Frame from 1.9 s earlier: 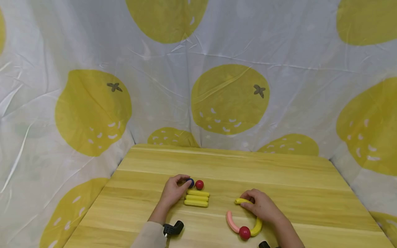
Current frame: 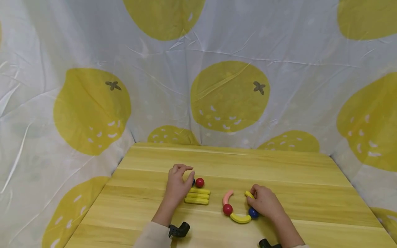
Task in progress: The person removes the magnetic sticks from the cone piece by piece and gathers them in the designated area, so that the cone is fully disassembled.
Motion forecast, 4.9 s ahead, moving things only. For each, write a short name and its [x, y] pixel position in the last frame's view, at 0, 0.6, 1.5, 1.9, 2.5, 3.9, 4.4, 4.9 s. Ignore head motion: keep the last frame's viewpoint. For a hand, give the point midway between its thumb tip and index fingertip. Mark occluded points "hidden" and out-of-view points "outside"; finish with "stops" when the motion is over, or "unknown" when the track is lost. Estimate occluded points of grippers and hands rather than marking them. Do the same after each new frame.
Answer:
yellow curved magnetic stick: [251, 197] [249, 195] [248, 197] [261, 193] hidden [268, 192] stops
pink curved magnetic stick: [226, 196] [226, 192] [232, 187] [234, 189] [242, 197] [242, 202] [243, 201] [256, 191]
red magnetic ball: [228, 209] [226, 204] [225, 196] [225, 197] [231, 201] [232, 204] stops
yellow curved magnetic stick: [240, 220] [239, 216] [236, 212] [236, 215] [236, 221] [230, 224] stops
blue magnetic ball: [253, 213] [250, 211] [246, 212] [246, 215] [247, 229] [240, 233] stops
left hand: [191, 173] [235, 216] [244, 214] [244, 218] [244, 221] [231, 205] stops
right hand: [245, 199] [244, 196] [243, 201] [256, 195] [245, 190] [234, 204] [235, 203] [248, 191]

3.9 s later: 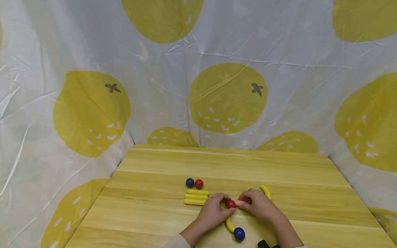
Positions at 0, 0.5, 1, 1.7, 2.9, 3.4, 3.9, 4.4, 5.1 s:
pink curved magnetic stick: [241, 203] [242, 202] [255, 191] [273, 189] hidden [273, 193] stops
red magnetic ball: [231, 205] [231, 205] [231, 206] [230, 206] [228, 203] [225, 199] [226, 199] [226, 198] [224, 192]
yellow curved magnetic stick: [229, 225] [229, 225] [230, 226] [230, 225] [233, 221] [234, 212] stops
blue magnetic ball: [239, 234] [241, 235] [241, 235] [241, 234] [246, 227] hidden hidden hidden hidden
left hand: [230, 206] [229, 208] [230, 207] [230, 208] [228, 203] [225, 198] [225, 198] [224, 198] [223, 191]
right hand: [233, 205] [234, 204] [247, 192] [269, 190] [247, 193] [231, 212] stops

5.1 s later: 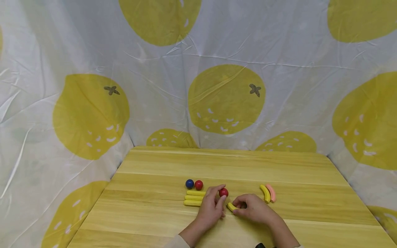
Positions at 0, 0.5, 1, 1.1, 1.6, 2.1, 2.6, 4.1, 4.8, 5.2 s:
red magnetic ball: [223, 192] [201, 176] [178, 179] [177, 181] [180, 183] stops
yellow curved magnetic stick: [233, 209] [233, 208] [233, 208] [233, 208] [233, 208] [233, 205] [239, 205] [238, 205] [237, 206] [239, 203]
blue magnetic ball: hidden hidden hidden hidden hidden hidden [248, 217] [226, 206] [226, 208] [226, 210]
left hand: [222, 192] [199, 176] [176, 179] [176, 181] [178, 183] [178, 183] [178, 182] [226, 208] [225, 211] [224, 212]
right hand: [228, 211] [228, 211] [228, 211] [228, 211] [228, 210] [227, 203] [233, 199] [232, 207] [232, 210] [235, 208]

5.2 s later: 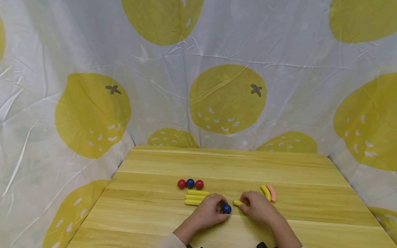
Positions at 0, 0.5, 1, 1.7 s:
yellow curved magnetic stick: [240, 203] [256, 190] [278, 184] [278, 190]
blue magnetic ball: [226, 209] [212, 189] [175, 174] [170, 181]
left hand: [225, 212] [210, 191] [173, 175] [166, 182]
right hand: [236, 208] [251, 194] [274, 187] [275, 191]

